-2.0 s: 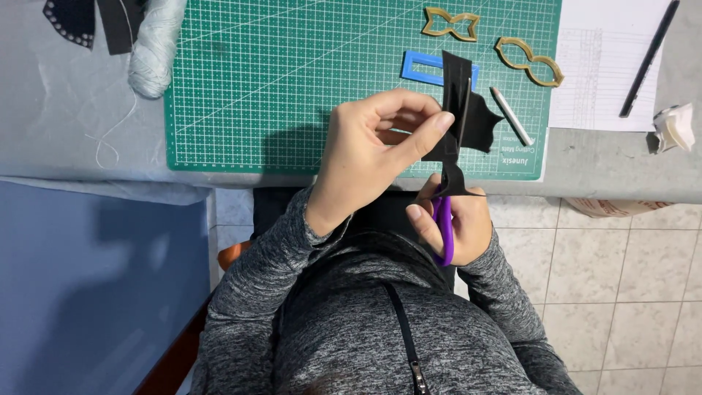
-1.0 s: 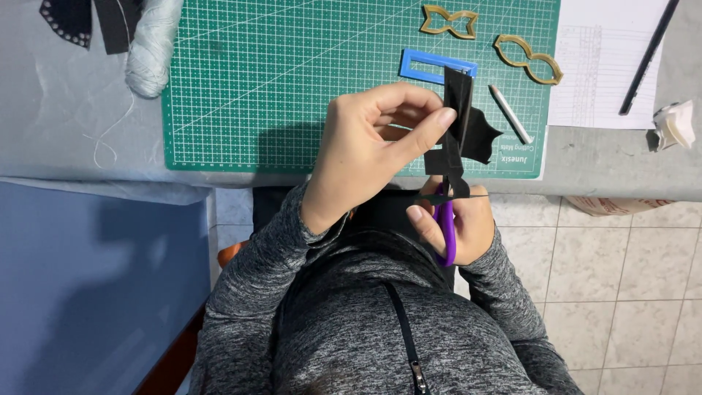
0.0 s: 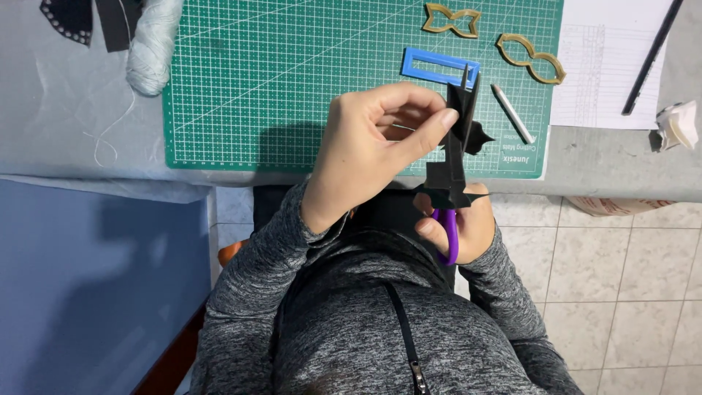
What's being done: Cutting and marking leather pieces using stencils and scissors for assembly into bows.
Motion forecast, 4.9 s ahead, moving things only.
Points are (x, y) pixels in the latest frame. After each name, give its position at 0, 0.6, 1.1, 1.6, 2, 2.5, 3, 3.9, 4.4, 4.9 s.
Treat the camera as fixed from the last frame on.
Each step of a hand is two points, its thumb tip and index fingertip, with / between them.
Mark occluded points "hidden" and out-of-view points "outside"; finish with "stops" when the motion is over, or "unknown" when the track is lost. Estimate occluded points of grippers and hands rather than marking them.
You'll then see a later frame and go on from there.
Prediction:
purple-handled scissors: (452, 187) (449, 186) (446, 173) (428, 159) (517, 135) (496, 135) (446, 214) (436, 211) (460, 151) (463, 143)
long black leather piece with square tab: (449, 170) (444, 171) (441, 164) (385, 138) (398, 181) (436, 157) (435, 153) (421, 168) (348, 190) (371, 179)
wing-shaped black leather scrap: (475, 135) (468, 131) (463, 122) (426, 90) stops
left hand: (451, 126)/(449, 115) (446, 115)/(443, 101) (441, 112)/(439, 100) (383, 89)/(387, 88) (408, 133)/(410, 132) (426, 154)/(429, 159) (422, 151)/(425, 151) (416, 161)/(418, 163) (335, 186)/(339, 189) (374, 160)/(376, 137)
right hand: (412, 227)/(425, 214) (407, 223)/(424, 220) (409, 203)/(421, 205) (401, 193)/(423, 198) (467, 159)/(468, 162) (446, 157)/(446, 153) (425, 263)/(427, 231) (411, 246)/(425, 241) (425, 165)/(426, 142) (414, 177)/(435, 173)

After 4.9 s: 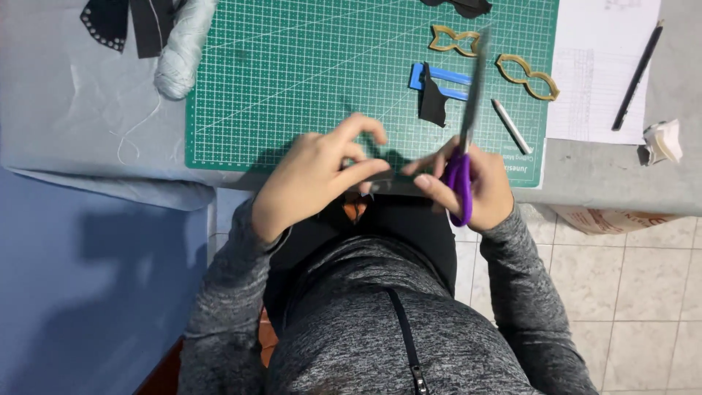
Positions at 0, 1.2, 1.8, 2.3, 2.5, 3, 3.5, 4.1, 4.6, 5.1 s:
purple-handled scissors: (464, 148) (435, 201) (442, 205) (425, 248) (419, 247) (413, 242) stops
long black leather piece with square tab: (378, 179) (346, 144) (359, 142) stops
left hand: (382, 161)/(384, 139) (378, 204)/(381, 202) (382, 206)/(385, 205) (386, 200)/(389, 199) (384, 199)/(389, 198) (385, 200)/(390, 199) (385, 201)/(388, 200) (384, 201)/(387, 202) (384, 201)/(388, 202) (380, 196)/(384, 194)
right hand: (417, 180)/(437, 176) (390, 214)/(408, 214) (403, 226)/(412, 216) (414, 287)/(420, 269) (404, 282)/(413, 267) (397, 275)/(406, 266) stops

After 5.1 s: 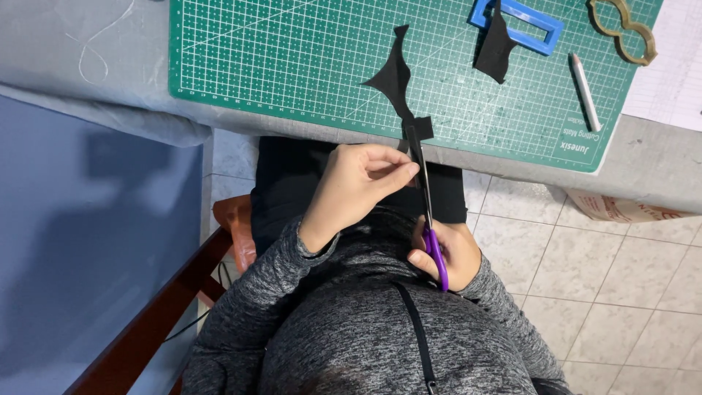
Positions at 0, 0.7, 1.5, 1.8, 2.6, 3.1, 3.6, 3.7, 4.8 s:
purple-handled scissors: (430, 225) (430, 222) (430, 220) (430, 219) (429, 219) (430, 217) (430, 217) (432, 212) (430, 207)
long black leather piece with square tab: (397, 90) (398, 91) (398, 98) (397, 98) (399, 105) (400, 106) (403, 111) stops
right hand: (404, 257)/(421, 254) (405, 254)/(425, 254) (405, 254)/(421, 249) (405, 255)/(424, 251) (405, 253)/(421, 250) (404, 250)/(424, 250) (406, 253)/(424, 249) (403, 249)/(420, 243) (402, 233)/(418, 235)

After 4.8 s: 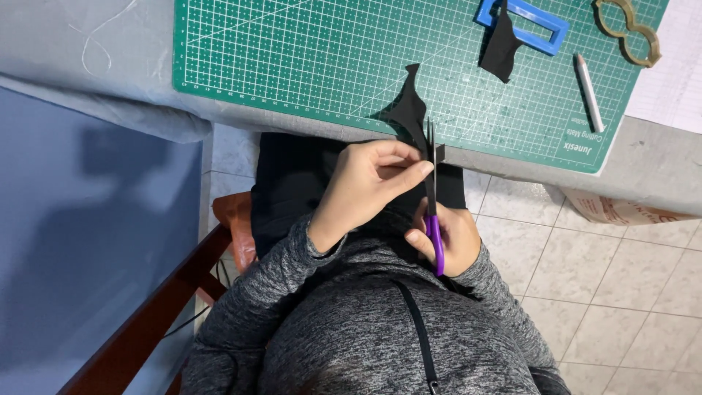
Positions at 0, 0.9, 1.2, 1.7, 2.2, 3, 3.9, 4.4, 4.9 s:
purple-handled scissors: (433, 208) (479, 200) (485, 200) (489, 202) (502, 185) (689, 226) outside outside outside
blue rectangular stencil: (522, 25) (522, 25) (522, 25) (522, 25) (522, 25) (522, 25) (522, 25) (567, 64) (636, 83)
long black leather piece with square tab: (409, 114) (446, 121) (446, 124) (450, 125) (458, 106) (460, 106) (429, 140) (440, 129) (437, 129)
narrow black leather strip: hidden (403, 196) (400, 196) (398, 198) (403, 176) hidden outside hidden hidden
left hand: (425, 169)/(424, 164) (417, 171)/(419, 165) (418, 176)/(418, 168) (418, 176)/(419, 167) (423, 149)/(423, 144) outside (413, 207)/(429, 149) (415, 187)/(420, 143) (433, 213)/(438, 145)
right hand: (405, 235)/(421, 237) (471, 240)/(492, 234) (477, 249)/(504, 238) (481, 252)/(506, 242) (484, 234)/(513, 225) (569, 250)/(587, 235) (655, 175)/(694, 154) (566, 92)/(600, 72) (597, 139)/(674, 111)

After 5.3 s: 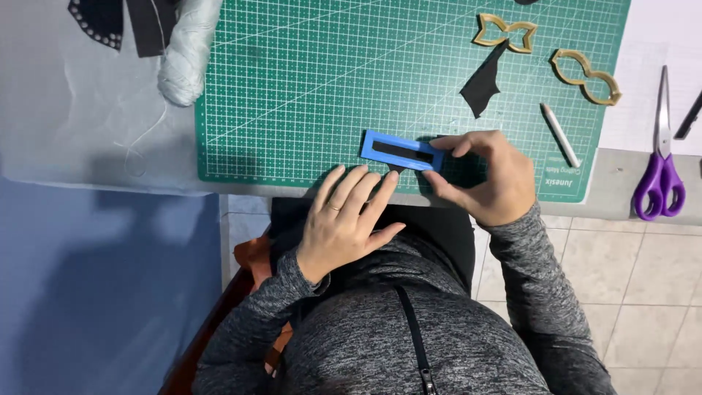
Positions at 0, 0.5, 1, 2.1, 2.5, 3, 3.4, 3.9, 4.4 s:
left hand: (406, 221)/(398, 173) (398, 213)/(397, 173) (399, 171)/(392, 132) (410, 175)/(398, 129) (409, 175)/(397, 137) (402, 167)/(395, 141) stops
right hand: (430, 169)/(465, 153) (432, 169)/(468, 153) (430, 164)/(468, 151) (423, 164)/(467, 145) (425, 162)/(465, 144) (420, 171)/(463, 139) (434, 170)/(441, 154) (448, 169)/(441, 149) (447, 172)/(441, 151)

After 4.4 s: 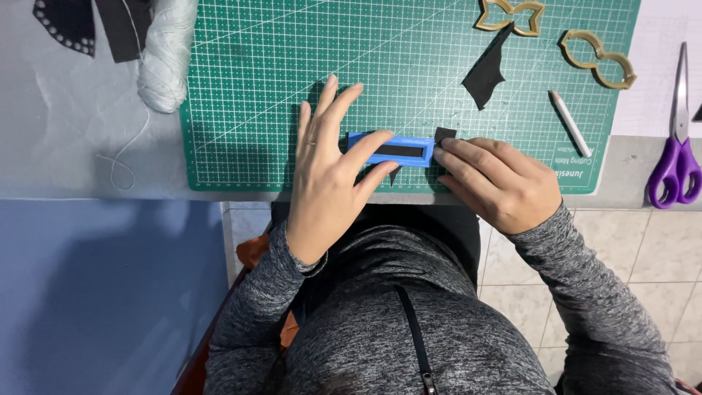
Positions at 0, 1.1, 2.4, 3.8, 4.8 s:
blue rectangular stencil: (392, 150) (391, 149) (390, 147) (426, 163) (433, 150)
long black leather piece with square tab: (400, 151) (401, 150) (313, 107) stops
wing-shaped black leather scrap: (485, 72) (485, 72) (485, 72) (431, 150) (439, 150)
left hand: (399, 165)/(393, 139) (401, 163)/(393, 141) (400, 160)/(393, 140) (428, 178)/(416, 147) (438, 164)/(432, 138)
right hand: (447, 168)/(441, 146) (448, 170)/(439, 146) (543, 151)/(557, 155) (479, 170)/(485, 149) (461, 170)/(493, 140)

